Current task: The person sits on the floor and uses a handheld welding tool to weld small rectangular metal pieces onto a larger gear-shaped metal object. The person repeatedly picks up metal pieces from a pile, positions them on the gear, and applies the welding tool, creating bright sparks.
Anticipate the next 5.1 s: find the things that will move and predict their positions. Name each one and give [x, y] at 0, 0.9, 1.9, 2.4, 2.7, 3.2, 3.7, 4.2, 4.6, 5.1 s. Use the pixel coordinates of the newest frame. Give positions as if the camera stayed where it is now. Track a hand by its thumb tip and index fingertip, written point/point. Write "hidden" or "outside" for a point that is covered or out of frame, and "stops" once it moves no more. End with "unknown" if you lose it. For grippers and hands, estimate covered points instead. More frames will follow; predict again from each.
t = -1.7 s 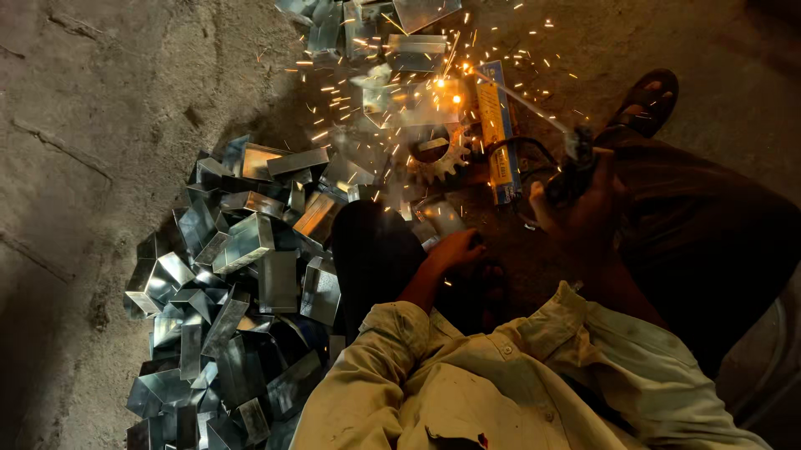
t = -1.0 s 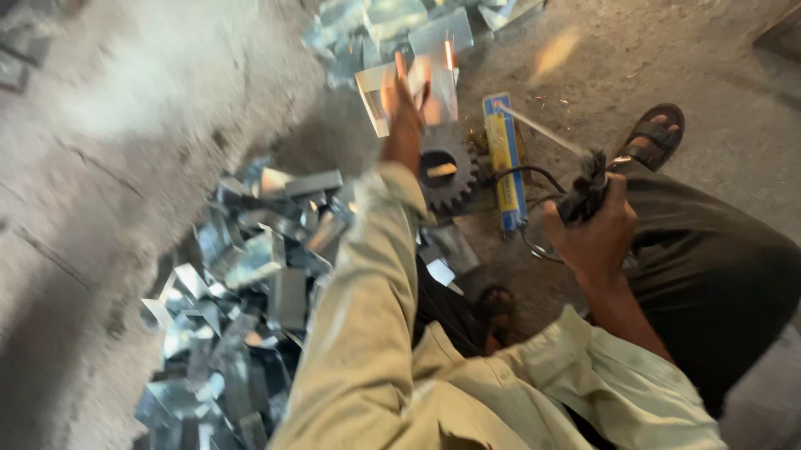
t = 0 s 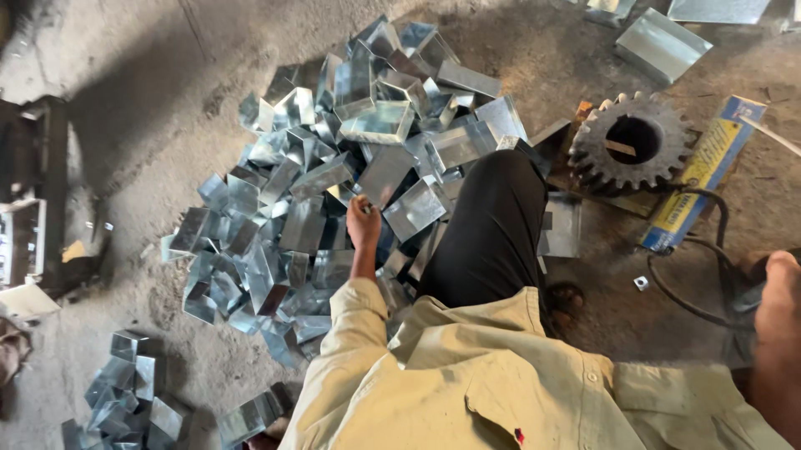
welding electrode holder with rod: [755, 295] outside outside outside outside outside outside outside outside outside
folded silver sheet-metal piece: hidden [565, 96] [665, 134] stops
left hand: [377, 206]/[370, 199] [540, 131]/[518, 113] [589, 224]/[591, 201] [577, 198]/[580, 185] [571, 197]/[579, 187] [573, 201]/[577, 190] [576, 203]/[588, 197] [579, 202]/[583, 189] [577, 202]/[576, 191] [624, 179]/[631, 159]
right hand: [766, 256]/[785, 257] [772, 265]/outside [769, 274]/outside [781, 279]/outside [771, 273]/outside [767, 274]/outside [766, 274]/outside [771, 278]/outside [781, 277]/outside [784, 278]/outside

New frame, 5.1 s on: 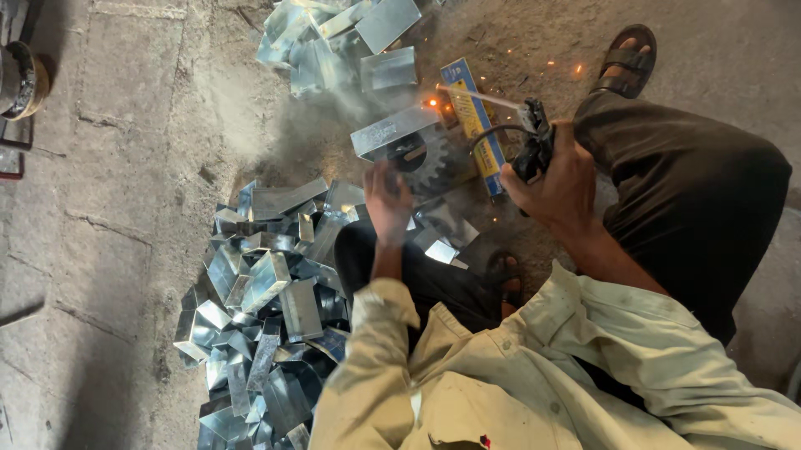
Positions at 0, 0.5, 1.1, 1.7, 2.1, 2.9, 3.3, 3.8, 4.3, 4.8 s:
welding electrode holder with rod: [534, 144] [536, 139] [512, 151] [503, 155] [503, 158] [502, 158] [498, 154] [518, 152] [529, 148] [579, 136]
folded silver sheet-metal piece: [394, 131] [370, 92] [385, 113] [361, 124] [361, 124] [361, 124] [361, 124] [361, 124] [359, 130] [364, 133]
left hand: [402, 175]/[390, 162] [387, 97]/[366, 96] [384, 114]/[380, 118] [445, 222]/[446, 222] [434, 211]/[437, 211] [434, 211]/[433, 207] [439, 206]/[441, 205] [385, 151]/[396, 151] [383, 122]/[379, 115] [374, 129]/[374, 122]
right hand: [504, 166]/[544, 141] [505, 161]/[539, 137] [489, 174]/[522, 141] [481, 175]/[512, 146] [482, 176]/[508, 150] [480, 178]/[510, 151] [481, 173]/[501, 150] [486, 170]/[519, 147] [496, 166]/[531, 141] [544, 143]/[568, 119]

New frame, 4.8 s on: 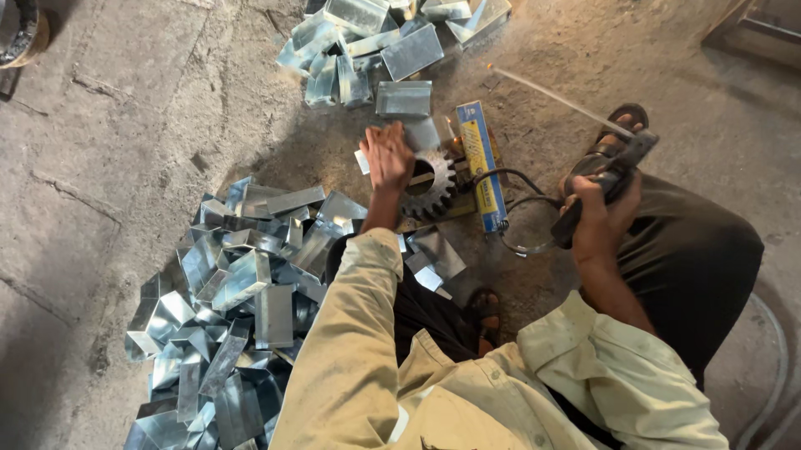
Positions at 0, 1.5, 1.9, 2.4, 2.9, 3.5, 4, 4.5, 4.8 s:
welding electrode holder with rod: [607, 183] [542, 175] [544, 174] [554, 169] [574, 162] [588, 162] [583, 163] [530, 189] [526, 194]
folded silver sheet-metal piece: [403, 141] [421, 142] [421, 142] [421, 142] [425, 136] [406, 110] [376, 115] [401, 138] [405, 134]
left hand: [402, 142]/[402, 136] [448, 235]/[448, 228] [450, 236]/[450, 230] [445, 226]/[446, 217] [414, 155]/[416, 120] [409, 139]/[417, 111] [387, 122]/[380, 118] [395, 137]/[396, 143] [392, 154]/[395, 156]
right hand: [574, 183]/[598, 166] [514, 190]/[546, 177] [519, 189]/[547, 176] [522, 183]/[556, 174] [543, 172]/[574, 165] [551, 169]/[584, 160] [548, 169]/[580, 162] [506, 205]/[541, 178] [504, 211]/[539, 181]

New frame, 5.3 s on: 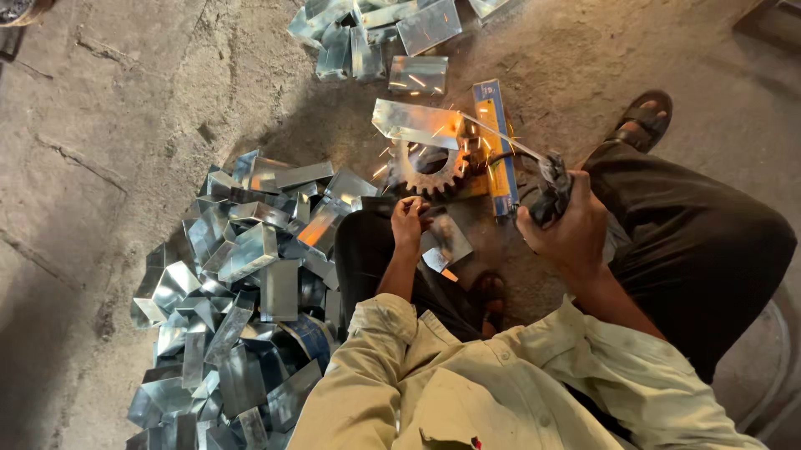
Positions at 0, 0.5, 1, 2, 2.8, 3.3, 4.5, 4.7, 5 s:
welding electrode holder with rod: [551, 194] [544, 192] [542, 192] [603, 172] [589, 170] [524, 164] [536, 186] [541, 192] [538, 180]
sheet-metal piece with blue and yellow print: [309, 337] [309, 337] [309, 337] hidden hidden hidden [248, 339] [150, 301] hidden
left hand: [418, 201]/[419, 200] [415, 199]/[418, 199] [418, 200]/[421, 199] [405, 151]/[415, 153] [327, 194]/[315, 188] [315, 334]/[287, 332] [279, 323]/[280, 329] [208, 305]/[204, 310] outside
right hand: [521, 208]/[558, 182] [519, 210]/[554, 185] [515, 210]/[542, 189] [562, 186]/[599, 170] [555, 188]/[583, 172] [506, 190]/[527, 169] [524, 172]/[535, 183] [520, 184]/[533, 192] [522, 184]/[539, 188]

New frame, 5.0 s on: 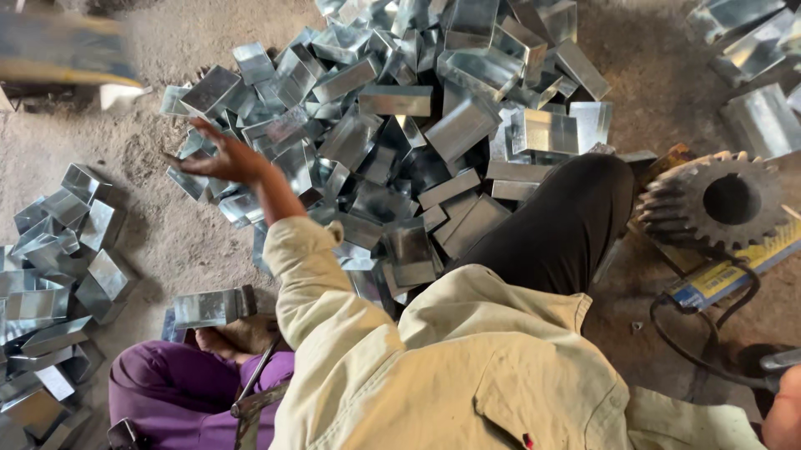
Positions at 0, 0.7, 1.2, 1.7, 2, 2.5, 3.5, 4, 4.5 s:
welding electrode holder with rod: [782, 363] outside outside outside outside outside outside outside outside
folded silver sheet-metal piece: hidden [302, 142] [674, 161] [786, 212] outside outside stops
left hand: [217, 120]/[183, 142] [294, 150]/[287, 151] [625, 181]/[623, 136] [729, 218]/[772, 187] [767, 217]/outside [678, 312]/[687, 303] [639, 303]/[645, 289] [639, 303]/[641, 292] [638, 302]/[638, 288]
right hand: [771, 351]/[761, 362] [788, 355]/outside outside outside outside outside outside outside outside

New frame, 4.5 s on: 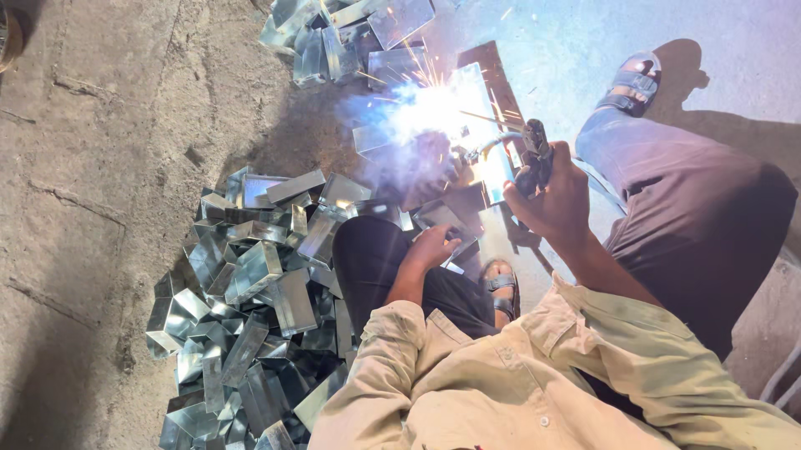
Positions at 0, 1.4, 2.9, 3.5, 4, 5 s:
left hand: [459, 241]/[452, 231] [385, 130]/[381, 127] [467, 253]/[463, 243] [471, 255]/[466, 245] [470, 254]/[465, 243] [472, 248]/[467, 239]

